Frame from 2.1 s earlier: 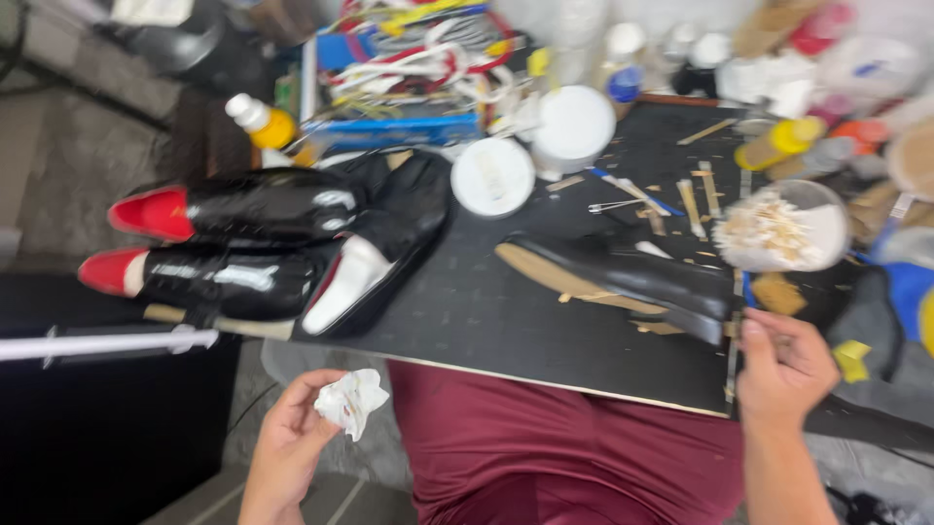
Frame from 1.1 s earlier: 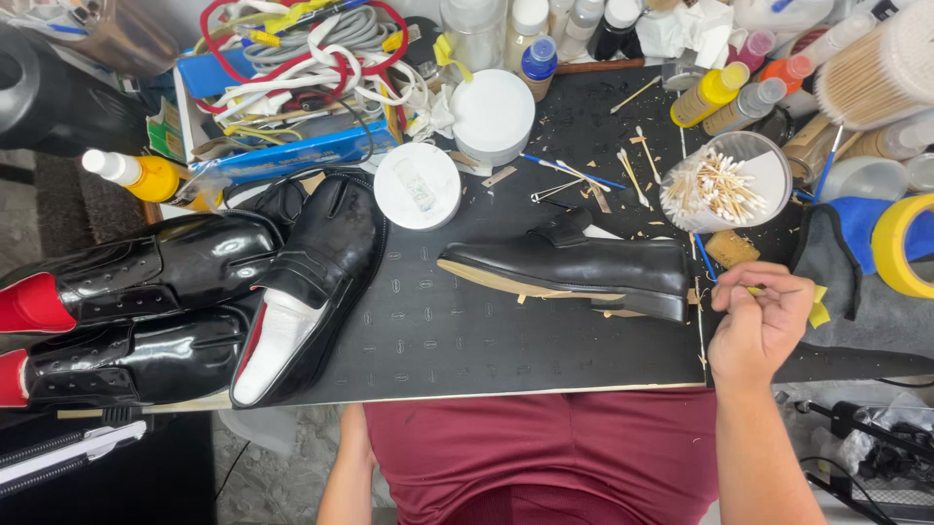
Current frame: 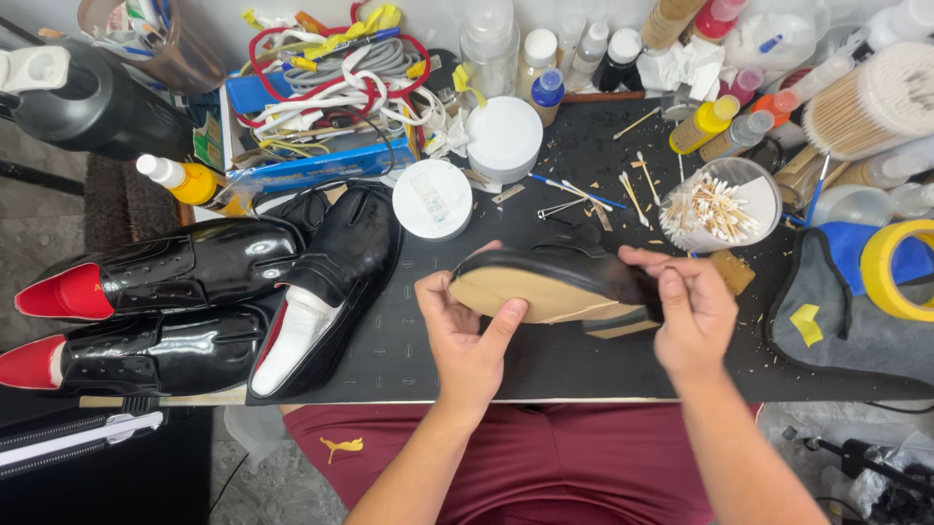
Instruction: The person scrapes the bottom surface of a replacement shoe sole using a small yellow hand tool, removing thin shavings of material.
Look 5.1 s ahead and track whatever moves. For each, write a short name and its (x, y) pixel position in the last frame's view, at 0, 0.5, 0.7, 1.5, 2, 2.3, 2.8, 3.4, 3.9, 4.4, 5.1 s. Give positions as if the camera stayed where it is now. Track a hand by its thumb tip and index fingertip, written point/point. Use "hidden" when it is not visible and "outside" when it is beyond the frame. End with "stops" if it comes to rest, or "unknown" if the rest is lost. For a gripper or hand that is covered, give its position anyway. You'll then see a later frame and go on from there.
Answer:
black split-toe loafer with tan sole: (555, 287) (460, 256) (429, 296) (544, 234) (532, 235) (530, 234) (530, 234) (526, 231) (531, 235) (540, 260) (491, 244)
small yellow craft knife: hidden (562, 331) (564, 317) (572, 246) (609, 242) (619, 248) hidden hidden (582, 251) (613, 272) (597, 276)
left hand: (517, 305)/(466, 280) (417, 258)/(466, 197) (367, 267)/(430, 224) (524, 218)/(537, 180) (515, 219)/(529, 177) (515, 220)/(529, 177) (513, 220)/(526, 179) (509, 220)/(525, 179) (512, 221)/(527, 181) (584, 239)/(595, 205) (529, 370)/(496, 277)
right hand: (672, 269)/(659, 271) (570, 303)/(554, 301) (579, 302)/(566, 296) (582, 261)/(575, 236) (592, 259)/(567, 239) (599, 266)/(574, 244) (599, 265)/(576, 240) (606, 266)/(571, 248) (605, 256)/(582, 236) (593, 272)/(595, 260) (582, 283)/(579, 277)

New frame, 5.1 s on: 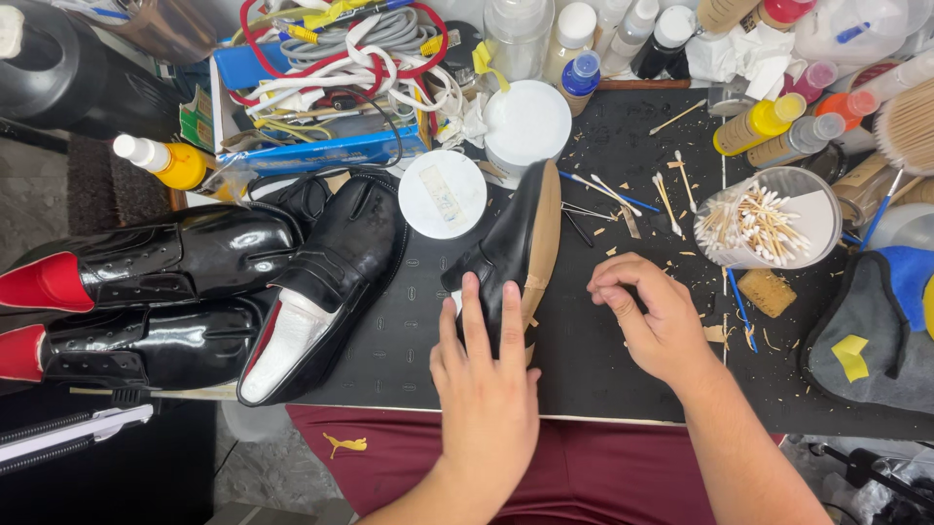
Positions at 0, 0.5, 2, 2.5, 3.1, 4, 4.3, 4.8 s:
black split-toe loafer with tan sole: (511, 262) (552, 267) stops
small yellow craft knife: (623, 285) (610, 286) (577, 274) (581, 273) (575, 274) (573, 278) (578, 280) (576, 272)
left hand: (539, 380)/(510, 281) (502, 324)/(518, 237) (522, 320)/(529, 214) stops
right hand: (603, 287)/(600, 280) (587, 281)/(584, 264) (595, 292)/(585, 278) (598, 287)/(599, 277) (596, 289)/(587, 277) (603, 306)/(587, 285) (603, 298)/(593, 285) (596, 291)/(582, 271)

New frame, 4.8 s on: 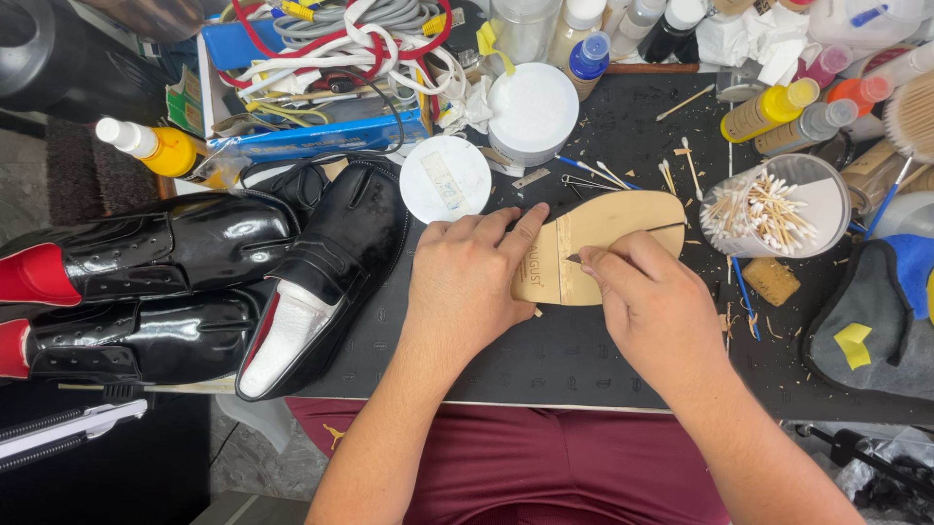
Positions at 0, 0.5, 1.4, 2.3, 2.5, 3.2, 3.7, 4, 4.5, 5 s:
small yellow craft knife: (579, 260) (580, 264) (577, 264) (576, 264) (574, 266) (576, 273) (587, 290) (588, 276) (579, 266) (573, 267)
right hand: (600, 279)/(586, 259) (613, 295)/(586, 270) (603, 289)/(582, 267) (592, 283)/(583, 270) (595, 289)/(579, 271) (604, 299)/(577, 277) (614, 302)/(593, 290) (603, 286)/(590, 271) (594, 277)/(589, 266) (594, 281)/(583, 272)

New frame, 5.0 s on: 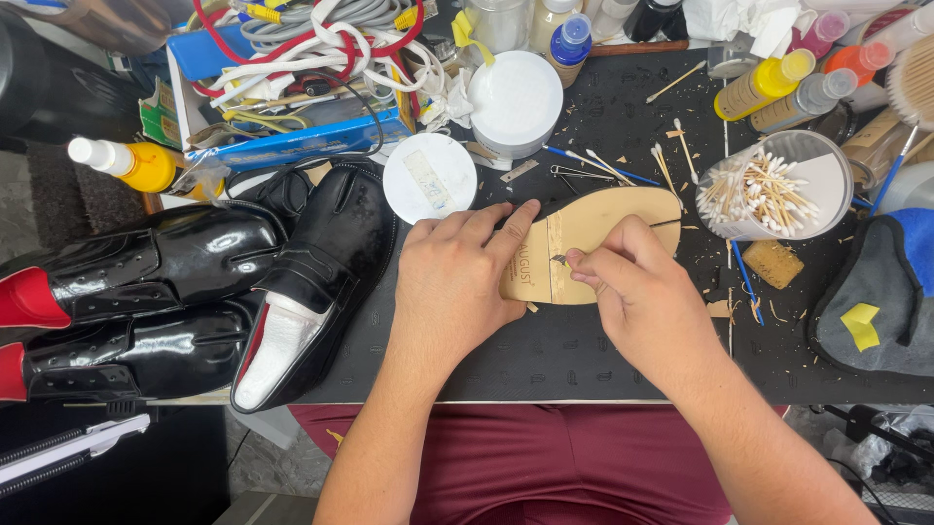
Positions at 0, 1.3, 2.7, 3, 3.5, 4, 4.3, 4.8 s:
black split-toe loafer with tan sole: (555, 255) (341, 315) (587, 246) (582, 250) stops
small yellow craft knife: (566, 261) (389, 319) (616, 240) (613, 245) (599, 259) stops
left hand: (521, 309)/(535, 200) (350, 378)/(354, 310) (595, 317)/(561, 295) (579, 316)/(558, 248) (535, 304)/(566, 192) stops
right hand: (589, 275)/(576, 266) (401, 319)/(407, 311) (629, 249)/(627, 249) (622, 256)/(624, 255) (609, 264)/(622, 265) (608, 267)/(622, 273) stops

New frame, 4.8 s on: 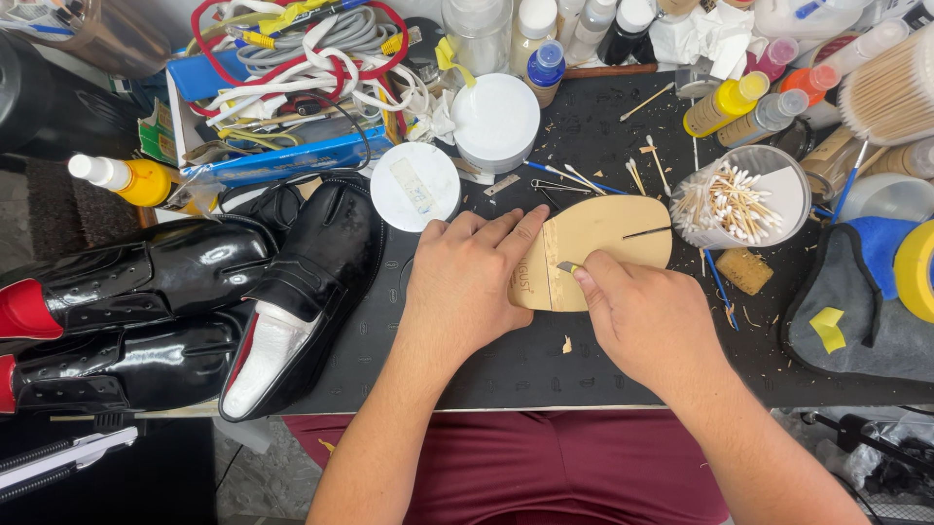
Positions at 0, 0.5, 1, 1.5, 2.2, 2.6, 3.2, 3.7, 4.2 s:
small yellow craft knife: (574, 268) (572, 273) (577, 283) (576, 283) (581, 281) (576, 277) (567, 307) (575, 285) (576, 291)
right hand: (579, 277)/(596, 283) (582, 290)/(592, 288) (586, 294)/(597, 293) (584, 296)/(597, 297) (589, 288)/(604, 293) (583, 285)/(599, 291) (580, 315)/(592, 311) (582, 299)/(596, 301) (586, 305)/(598, 300)

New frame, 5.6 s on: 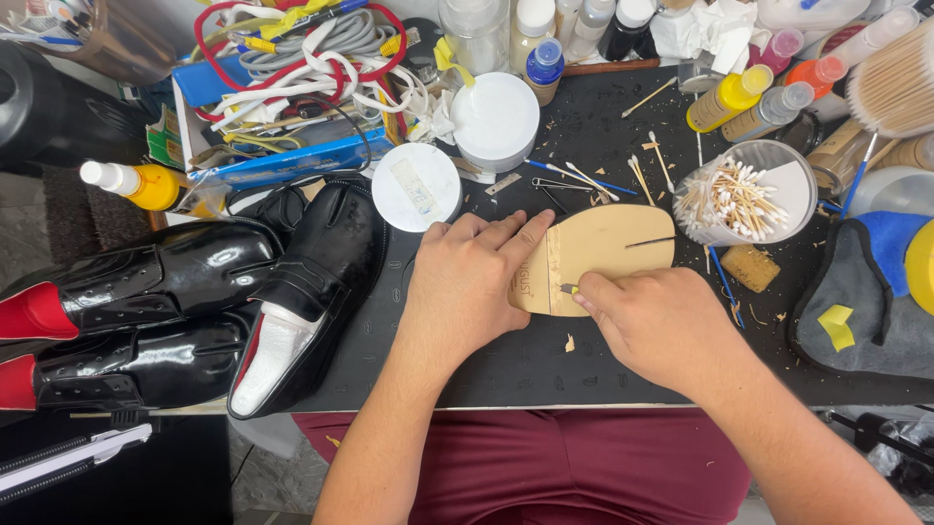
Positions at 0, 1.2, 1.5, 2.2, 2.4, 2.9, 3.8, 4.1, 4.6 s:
black split-toe loafer with tan sole: (555, 265) (549, 257) (550, 257) (550, 256) (550, 255) (542, 246) (556, 260) (550, 275) (549, 266)
small yellow craft knife: (575, 290) (564, 292) (567, 293) (563, 293) (552, 291) (676, 282) (682, 284) (687, 282) (657, 264)
left hand: (511, 313)/(547, 210) (515, 300)/(529, 199) (517, 302)/(532, 199) (517, 297)/(528, 195) (518, 303)/(531, 196) (513, 319)/(527, 189) (545, 295)/(536, 280) (547, 294)/(517, 260) (528, 311)/(519, 218)
right hand: (589, 308)/(599, 304) (569, 313)/(559, 306) (574, 314)/(567, 311) (569, 313)/(565, 305) (567, 309)/(566, 295) (684, 287)/(666, 291) (682, 290)/(665, 295) (687, 292)/(675, 292) (657, 271)/(663, 258)

